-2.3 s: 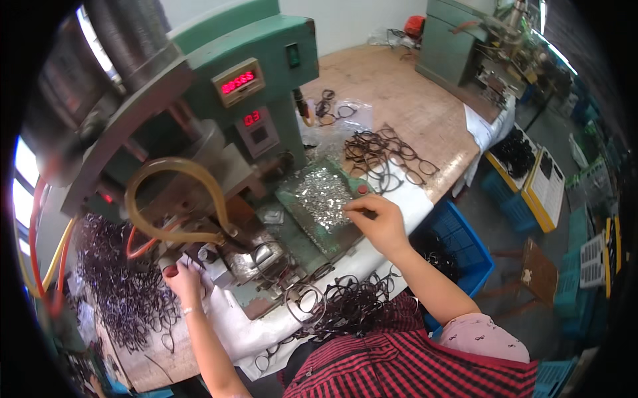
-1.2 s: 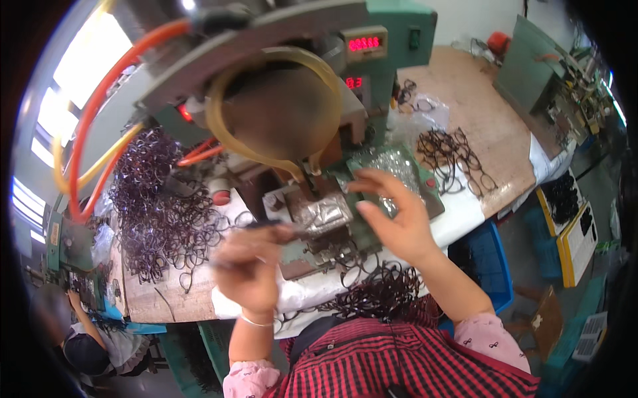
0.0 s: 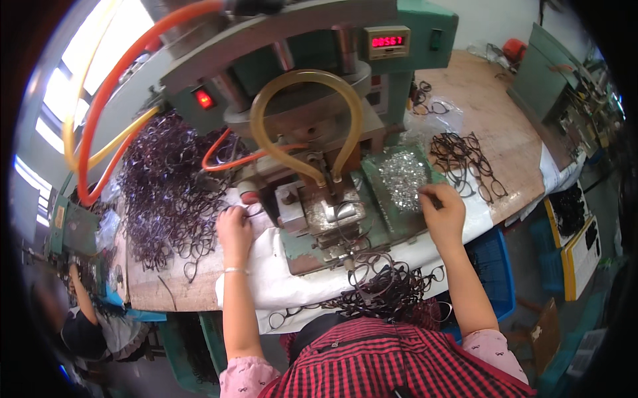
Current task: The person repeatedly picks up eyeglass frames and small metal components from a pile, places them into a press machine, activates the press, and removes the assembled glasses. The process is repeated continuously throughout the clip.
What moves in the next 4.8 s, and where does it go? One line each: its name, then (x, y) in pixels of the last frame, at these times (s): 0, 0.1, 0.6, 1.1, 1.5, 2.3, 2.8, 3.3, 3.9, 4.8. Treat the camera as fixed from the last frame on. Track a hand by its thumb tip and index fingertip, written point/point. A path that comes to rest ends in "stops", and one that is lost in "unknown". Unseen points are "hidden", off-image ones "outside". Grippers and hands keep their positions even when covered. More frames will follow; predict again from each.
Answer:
dark eyeglass frame: (237, 213) (233, 215) (246, 230) (279, 250) (353, 242) (358, 245) (358, 245) hidden hidden hidden
dark eyeglass frame: hidden hidden hidden hidden hidden (226, 215) (234, 230) (207, 176) (360, 243) (366, 246)
dark eyeglass frame: hidden hidden hidden hidden hidden hidden hidden hidden (229, 235) (231, 222)
left hand: (245, 219)/(247, 213) (243, 217)/(242, 213) (233, 229)/(231, 229) (293, 247)/(290, 246) (354, 259)/(356, 261) (220, 209)/(215, 209) (213, 216)/(217, 218) (203, 187)/(204, 183) (363, 257)/(353, 263) (240, 221)/(235, 227)
right hand: (422, 196)/(423, 191) (429, 205)/(431, 200) (349, 196)/(353, 171) (389, 212)/(388, 184) (414, 184)/(416, 179) (410, 185)/(411, 179) (364, 194)/(364, 177) (339, 205)/(346, 164) (415, 185)/(417, 177) (420, 195)/(419, 188)

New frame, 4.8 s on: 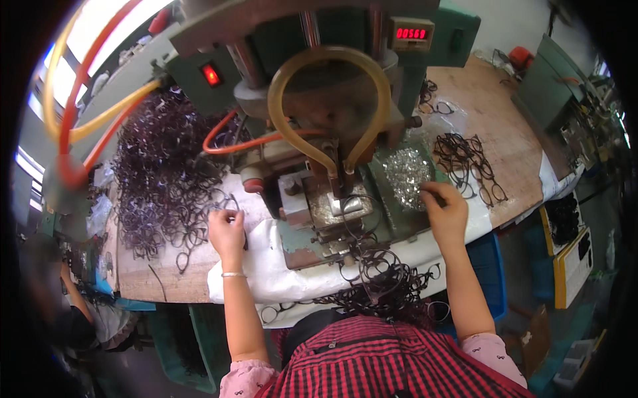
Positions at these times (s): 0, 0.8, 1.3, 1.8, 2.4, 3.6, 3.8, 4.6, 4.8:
dark eyeglass frame: (227, 211) (184, 219) (362, 255) (394, 229) (383, 231) hidden hidden hidden hidden
dark eyeglass frame: (185, 255) (185, 255) (185, 255) (185, 255) (191, 247) (368, 255) (364, 243) (371, 245) (371, 245)
left hand: (237, 210)/(231, 216) (189, 217)/(181, 206) (351, 264)/(346, 267) (363, 265)/(368, 260) (197, 213)/(194, 217) (355, 260)/(351, 264) (365, 257)/(368, 258) (226, 201)/(211, 209) (227, 188)/(225, 196)
right hand: (425, 195)/(424, 187) (346, 194)/(352, 163) (421, 194)/(423, 185) (430, 179)/(427, 172) (417, 188)/(416, 181) (413, 194)/(414, 179) (416, 191)/(418, 181) (413, 192)/(414, 185) (439, 211)/(441, 205)

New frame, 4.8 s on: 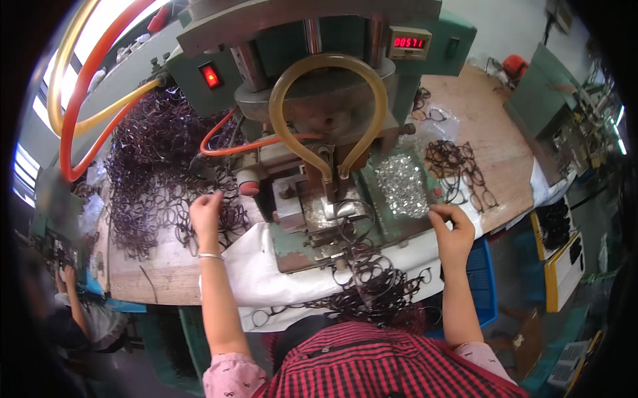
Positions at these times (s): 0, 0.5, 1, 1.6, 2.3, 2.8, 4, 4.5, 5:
dark eyeglass frame: (211, 214) (224, 227) (272, 244) (365, 242) (361, 249) (361, 249) hidden hidden hidden
dark eyeglass frame: hidden hidden hidden hidden (215, 235) (204, 227) (356, 249) stops
dark eyeglass frame: hidden hidden hidden hidden hidden hidden (165, 253) (175, 242) (212, 241)
left hand: (217, 194)/(215, 202) (189, 217)/(195, 216) (276, 236)/(273, 243) (358, 265)/(351, 264) (225, 243)/(229, 239) (204, 219)/(201, 213) (316, 277)/(319, 263) (185, 246)/(177, 249) (196, 241)/(194, 227)
right hand: (428, 214)/(429, 208) (349, 195)/(360, 167) (382, 201)/(387, 178) (413, 185)/(414, 177) (425, 201)/(425, 195) (350, 193)/(350, 167) (406, 188)/(406, 181) (400, 194)/(401, 187) (354, 192)/(352, 174)

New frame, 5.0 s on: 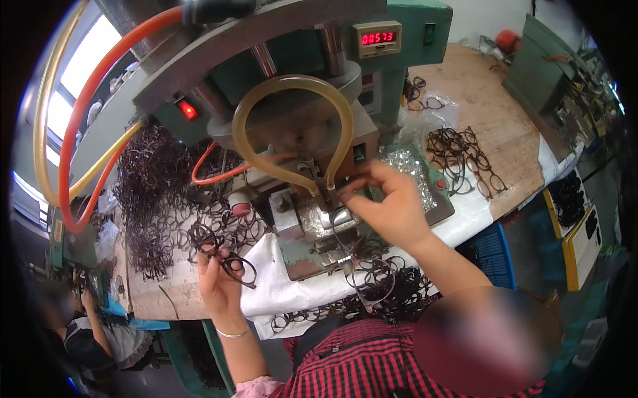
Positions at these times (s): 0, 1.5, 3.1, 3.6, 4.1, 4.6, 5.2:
pile of dark eyeglass frames: (384, 297) (387, 290) (417, 296) stops
dark eyeglass frame: hidden hidden (344, 269) (367, 279) (370, 270) stops
dark eyeglass frame: hidden hidden hidden (167, 198) (185, 244) (237, 313) (193, 307)
left hand: (208, 256)/(205, 243) (209, 272)/(204, 260) (209, 243)/(209, 245) (160, 198)/(166, 201) (184, 244)/(193, 244) (236, 323)/(234, 321) (186, 302)/(186, 298)
right hand: (353, 197)/(349, 179) (389, 323)/(375, 313) (405, 253)/(381, 271) (376, 276)/(371, 269) (351, 333)/(331, 305) (237, 288)/(231, 271) (213, 235)/(211, 231)

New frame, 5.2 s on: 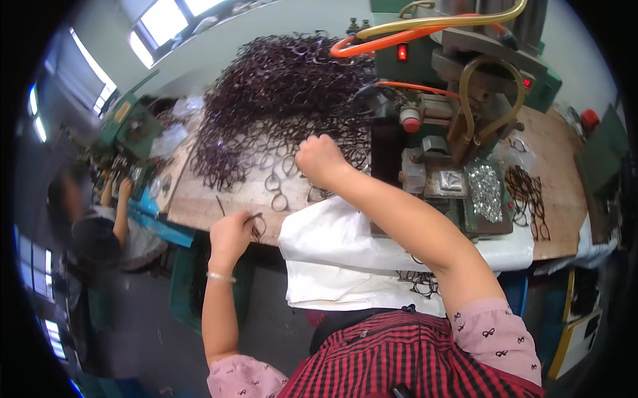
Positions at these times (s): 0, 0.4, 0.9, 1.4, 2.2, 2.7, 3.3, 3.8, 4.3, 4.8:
dark eyeglass frame: (254, 225) (320, 224) (437, 215) (450, 220) (448, 214) (449, 218) hidden hidden hidden hidden
dark eyeglass frame: hidden hidden hidden hidden hidden (354, 171) (408, 115) (468, 215) stops
left hand: (255, 216)/(255, 213) (316, 218)/(319, 202) (454, 243)/(463, 242) (455, 221)/(468, 221) (456, 227)/(448, 226) (344, 165)/(343, 167) (397, 132)/(388, 119) (453, 225)/(458, 225) (418, 245)/(424, 234) (272, 179)/(267, 185)
right hand: (312, 168)/(310, 164) (355, 220)/(353, 195) (495, 227)/(503, 219) (498, 192)/(499, 190) (492, 196)/(493, 190) (483, 187)/(486, 183) (452, 177)/(458, 163) (487, 200)/(491, 195) (490, 198)/(488, 191) (488, 195)/(488, 190)

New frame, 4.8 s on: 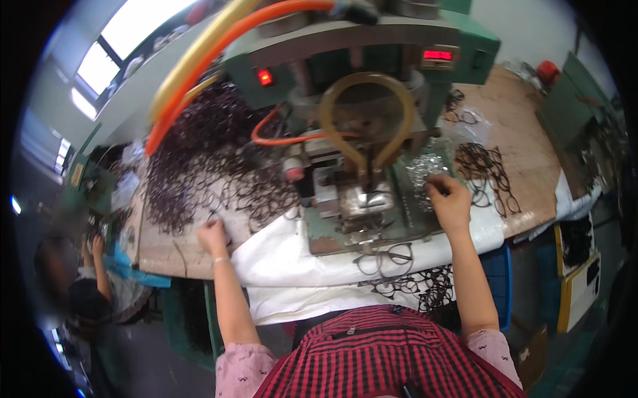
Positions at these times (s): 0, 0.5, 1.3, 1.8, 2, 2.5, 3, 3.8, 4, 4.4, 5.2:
dark eyeglass frame: (217, 229) (257, 218) (375, 233) (393, 236) (385, 236) (385, 236) (385, 236) hidden hidden hidden hidden
dark eyeglass frame: hidden hidden (222, 208) (222, 208) (222, 208) (219, 200) (279, 230) (381, 245) (387, 242) (386, 235) (386, 235)
left hand: (217, 215)/(215, 221) (240, 207)/(247, 206) (359, 243)/(361, 248) (380, 254)/(386, 248) (326, 265)/(325, 257) (229, 210)/(223, 210) (275, 218)/(278, 216) (375, 225)/(394, 241) (376, 220)/(394, 236) (322, 256)/(327, 254) (233, 196)/(225, 187)
right hand: (432, 187)/(432, 181) (395, 187)/(396, 168) (437, 200)/(442, 190) (444, 183)/(441, 178) (443, 194)/(440, 187) (433, 199)/(433, 193) (385, 186)/(389, 165) (427, 192)/(432, 186) (428, 186)/(432, 182) (440, 193)/(441, 189) (404, 192)/(405, 182)

